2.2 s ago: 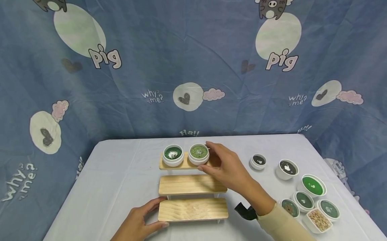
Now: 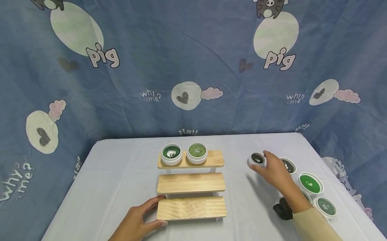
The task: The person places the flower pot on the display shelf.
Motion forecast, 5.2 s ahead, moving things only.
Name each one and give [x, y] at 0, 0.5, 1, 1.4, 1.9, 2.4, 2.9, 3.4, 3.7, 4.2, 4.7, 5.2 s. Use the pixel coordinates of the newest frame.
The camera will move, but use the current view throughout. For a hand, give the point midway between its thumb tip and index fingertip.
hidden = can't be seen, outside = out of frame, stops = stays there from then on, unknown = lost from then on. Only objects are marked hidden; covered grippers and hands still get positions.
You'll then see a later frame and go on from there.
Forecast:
white pot with dark gray top: [257, 160] [256, 160] [256, 160] [256, 160] [256, 160] [256, 161] [256, 161] [254, 164] [251, 162] [242, 158] [239, 155] [236, 154]
right hand: [251, 158] [251, 161] [249, 161] [250, 161] [250, 162] [250, 163] [250, 164] [247, 164] [242, 163] [234, 157] [231, 154] [228, 154]

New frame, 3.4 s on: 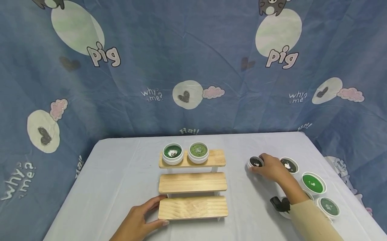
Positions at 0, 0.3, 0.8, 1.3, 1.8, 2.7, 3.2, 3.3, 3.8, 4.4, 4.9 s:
white pot with dark gray top: [256, 163] [253, 161] [244, 158] [241, 155] [238, 154] [228, 153] [224, 152] [223, 152] [221, 152] stops
right hand: [249, 163] [244, 162] [236, 157] [233, 154] [230, 153] [221, 153] [217, 151] [217, 150] [213, 151] stops

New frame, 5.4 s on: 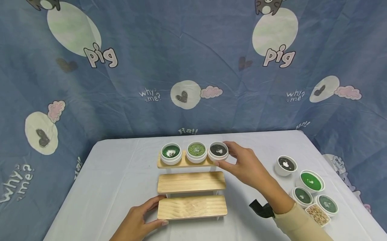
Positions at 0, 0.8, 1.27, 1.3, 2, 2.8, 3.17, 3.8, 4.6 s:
right hand: [212, 153] [210, 153] [211, 153] [211, 153] [213, 154] [230, 169] [239, 177] [252, 188] [265, 195]

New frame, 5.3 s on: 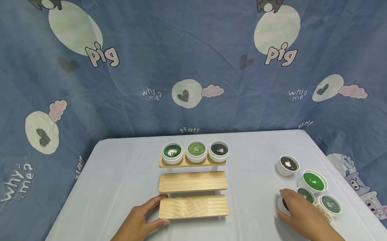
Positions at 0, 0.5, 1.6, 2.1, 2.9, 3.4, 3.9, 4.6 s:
white pot with green and brown top: [286, 204] [286, 204] [285, 205] [285, 205] [286, 205] [286, 206] [283, 207] [276, 203]
right hand: [272, 200] [278, 203] [275, 203] [276, 203] [276, 204] [276, 206] [272, 205] [264, 202]

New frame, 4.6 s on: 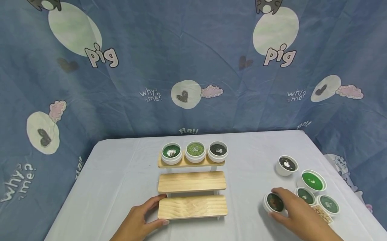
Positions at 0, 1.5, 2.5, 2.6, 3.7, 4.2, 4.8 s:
white pot with green and brown top: [274, 203] [239, 197] [227, 194] [226, 193] [219, 183] [209, 184] [195, 186]
right hand: [263, 201] [229, 195] [218, 193] [217, 192] [212, 182] [201, 184] [188, 185]

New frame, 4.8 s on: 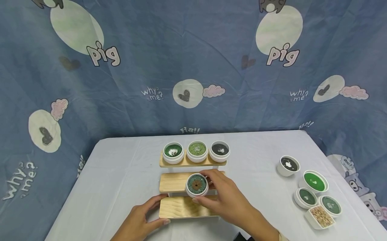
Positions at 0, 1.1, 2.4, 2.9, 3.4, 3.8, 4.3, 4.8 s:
white pot with green and brown top: [197, 185] [181, 184] [174, 180] stops
right hand: [190, 185] [175, 183] [168, 180] [168, 179] [168, 180] [167, 181] [169, 183] [173, 185]

